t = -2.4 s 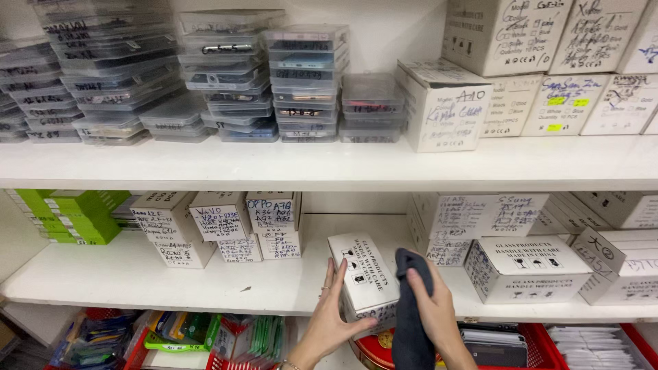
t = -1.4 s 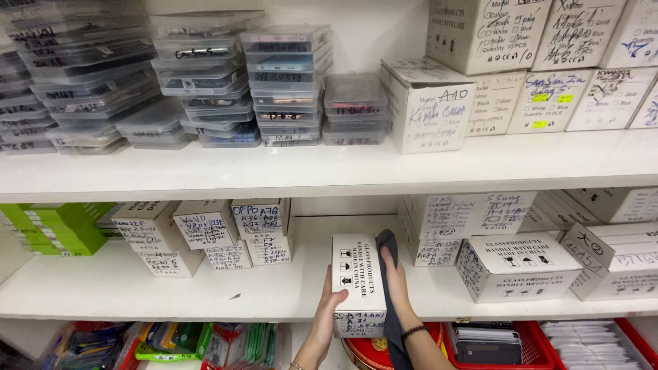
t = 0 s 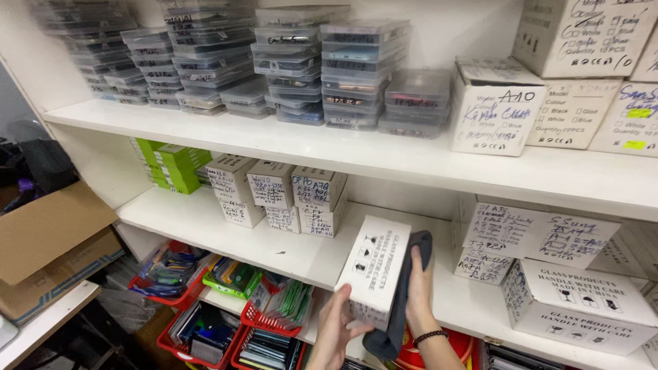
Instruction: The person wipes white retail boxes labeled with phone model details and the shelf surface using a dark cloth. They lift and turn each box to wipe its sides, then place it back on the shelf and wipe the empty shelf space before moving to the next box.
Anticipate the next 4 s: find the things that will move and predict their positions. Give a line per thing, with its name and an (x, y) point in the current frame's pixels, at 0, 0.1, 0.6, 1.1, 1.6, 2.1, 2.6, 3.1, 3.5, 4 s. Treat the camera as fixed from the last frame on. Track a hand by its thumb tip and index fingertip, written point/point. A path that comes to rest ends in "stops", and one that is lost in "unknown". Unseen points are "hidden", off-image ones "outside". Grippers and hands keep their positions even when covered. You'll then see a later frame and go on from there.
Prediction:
dark gray cloth: (401, 303) (384, 307) (381, 287) (366, 273) (382, 270) (402, 266) (402, 275) outside outside (554, 335)
white box labeled A9/A91: (374, 269) (365, 253) (364, 225) (341, 216) (321, 214) stops
white box labeled OPPO: (578, 306) (578, 306) (578, 306) (578, 306) (578, 306) (578, 306) (578, 306) (578, 306) (563, 303) (583, 323)
left hand: (341, 284)/(351, 289) (338, 267)/(352, 268) (356, 226)/(339, 223) (340, 235)/(313, 224) (320, 234)/(287, 223) (363, 259)/(360, 243) (358, 256)/(351, 238) (494, 292)/(479, 266) (562, 322)/(505, 262) (547, 365)/(517, 298)
right hand: (413, 253)/(403, 252) (396, 262)/(392, 258) (376, 236)/(387, 233) (353, 224)/(361, 223) (375, 227)/(398, 218) (388, 249)/(394, 235) (382, 254)/(386, 239) (553, 359)/(565, 353) outside/(645, 329) (517, 313)/(517, 287)

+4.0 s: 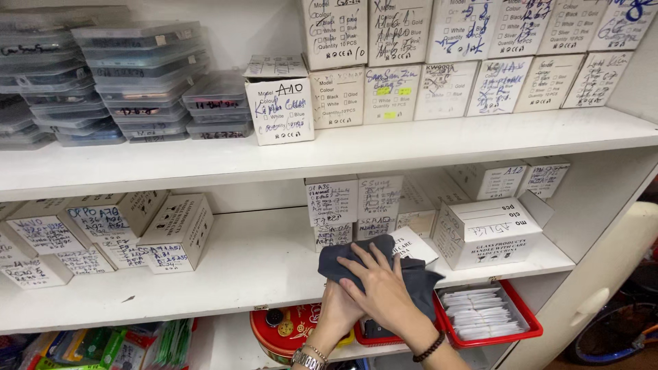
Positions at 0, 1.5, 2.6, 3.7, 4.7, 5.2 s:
dark gray cloth: (380, 275) (381, 290) (298, 310) (287, 298) (353, 288) (265, 264)
white box labeled OPPO: (403, 257) (345, 285) (251, 257) (204, 225) stops
larger white box labeled A3S: (332, 201) (332, 201) (332, 201) (332, 201) (272, 240) (267, 278)
left hand: (384, 301)/(359, 256) (351, 315)/(319, 256) (246, 252)/(229, 228) (258, 257)/(253, 240) (231, 255)/(250, 250) (221, 274)/(236, 267)
right hand: (353, 269)/(352, 247) (399, 241)/(383, 240) (283, 288)/(309, 270) (281, 272)/(287, 262) (362, 258)/(360, 250) (239, 271)/(238, 250)

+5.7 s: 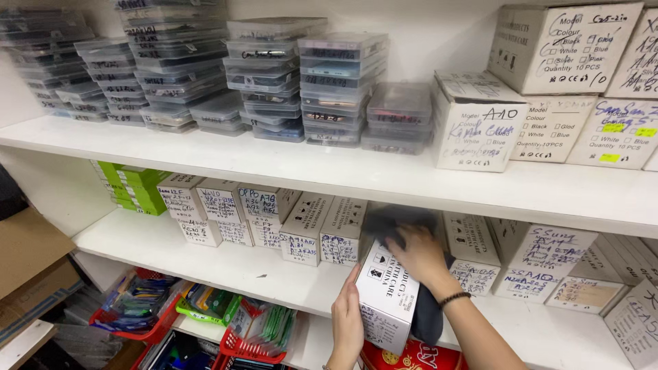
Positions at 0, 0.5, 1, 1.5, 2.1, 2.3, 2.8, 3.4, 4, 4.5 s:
dark gray cloth: (411, 257) (411, 332) (414, 325) (421, 325) (381, 305) (371, 302) (395, 287) (410, 272) (501, 326) (536, 350)
larger white box labeled A3S: (391, 288) (388, 284) (380, 276) (374, 284) (334, 225) (305, 208) (294, 219) stops
left hand: (350, 284)/(358, 269) (351, 280)/(360, 265) (410, 315)/(345, 274) (373, 324)/(328, 294) (354, 250)/(312, 213) (329, 217)/(290, 187) (361, 254)/(350, 223) (391, 289)/(375, 257) (470, 247)/(430, 229) (469, 243)/(448, 235)
right hand: (387, 242)/(398, 231) (426, 288)/(422, 282) (420, 314)/(414, 305) (435, 264)/(405, 261) (397, 260)/(387, 267) (382, 261)/(374, 268) (368, 291)/(387, 265) (377, 255)/(382, 238) (472, 338)/(474, 319) (542, 327)/(548, 324)

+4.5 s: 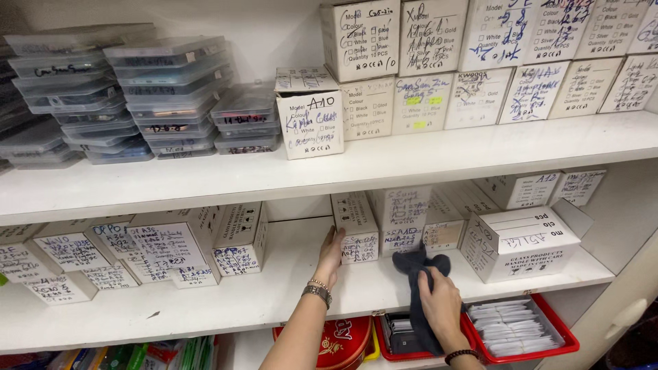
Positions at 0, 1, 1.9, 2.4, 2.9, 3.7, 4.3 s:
dark gray cloth: (422, 293) (336, 267) (363, 292) (358, 316) (365, 297) (291, 274) (269, 272)
white box labeled SS A12/A02S: (356, 228) (335, 282) (334, 266) (334, 265) (331, 265) (250, 231) (225, 230)
left hand: (348, 219)/(336, 216) (358, 301)/(300, 260) (352, 304)/(318, 265) (333, 292)/(322, 267) (314, 286)/(325, 271) (245, 240)/(230, 215) (217, 258)/(182, 236)
right hand: (422, 272)/(427, 268) (322, 276)/(318, 260) (366, 252)/(371, 245) (372, 279)/(372, 272) (350, 330)/(354, 305) (273, 241)/(286, 226) (255, 235)/(273, 220)

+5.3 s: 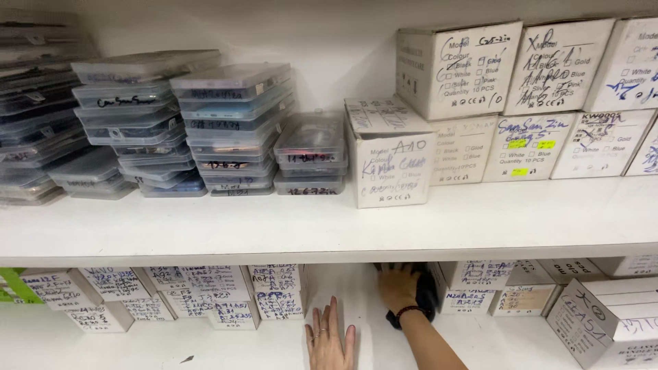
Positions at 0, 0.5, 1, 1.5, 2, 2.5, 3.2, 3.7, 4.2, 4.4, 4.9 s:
dark gray cloth: (413, 291) (467, 363) outside (480, 351) (361, 333) (391, 320) (394, 352) outside (419, 327) (427, 341) (408, 345)
white box labeled SSung: (478, 274) (478, 274) (471, 270) (376, 308) (389, 310) (355, 345) (371, 305) (378, 308) (360, 333) (361, 335) (374, 331)
left hand: (352, 324)/(330, 297) (433, 255)/(406, 247) (453, 229)/(462, 231) (339, 313)/(334, 307) outside/(337, 304) outside/(311, 312) (374, 321)/(355, 290) (382, 328)/(354, 289) outside/(341, 306) outside/(338, 315) outside/(366, 312)
right hand: (368, 280)/(373, 259) (444, 367)/(438, 346) (568, 329)/(536, 321) (491, 309)/(483, 285) (340, 346)/(332, 315) (351, 315)/(348, 294) (372, 357)/(391, 333) (353, 369)/(376, 344) (404, 283)/(394, 274) (387, 285)/(380, 274) (436, 297)/(415, 296)

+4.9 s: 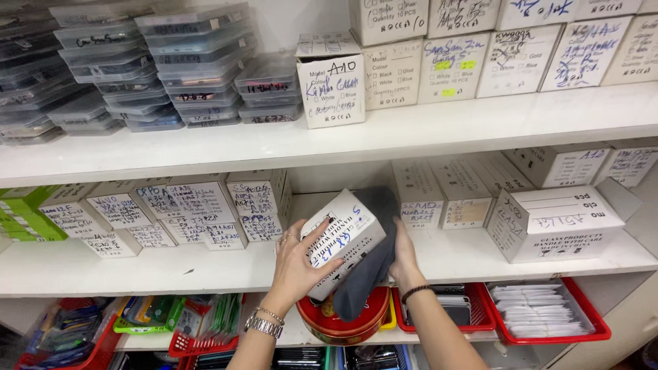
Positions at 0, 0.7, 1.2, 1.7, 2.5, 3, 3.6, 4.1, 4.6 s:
dark gray cloth: (372, 257) (360, 292) (371, 290) (339, 263) (358, 247) (453, 277) (439, 274) (442, 254) (401, 242)
white box labeled SSung: (339, 243) (334, 236) (335, 236) (298, 207) stops
white box labeled SSA10: (418, 195) (418, 195) (418, 195) (418, 195) (418, 195) (418, 195) (422, 195) (383, 233) (378, 238)
left hand: (343, 266)/(328, 223) (321, 231)/(321, 213) (315, 246)/(297, 230) (311, 231)/(308, 204) (323, 232)/(313, 200) (408, 193)/(382, 195) (405, 190)/(389, 186) (397, 274)/(330, 233) (392, 270)/(339, 238)
right hand: (394, 216)/(380, 220) (355, 274)/(367, 258) (373, 273)/(383, 259) (319, 224)/(334, 212) (340, 232)/(344, 215) (447, 261)/(448, 250) (421, 237)/(434, 209) (424, 215)/(419, 203) (360, 216)/(360, 198)

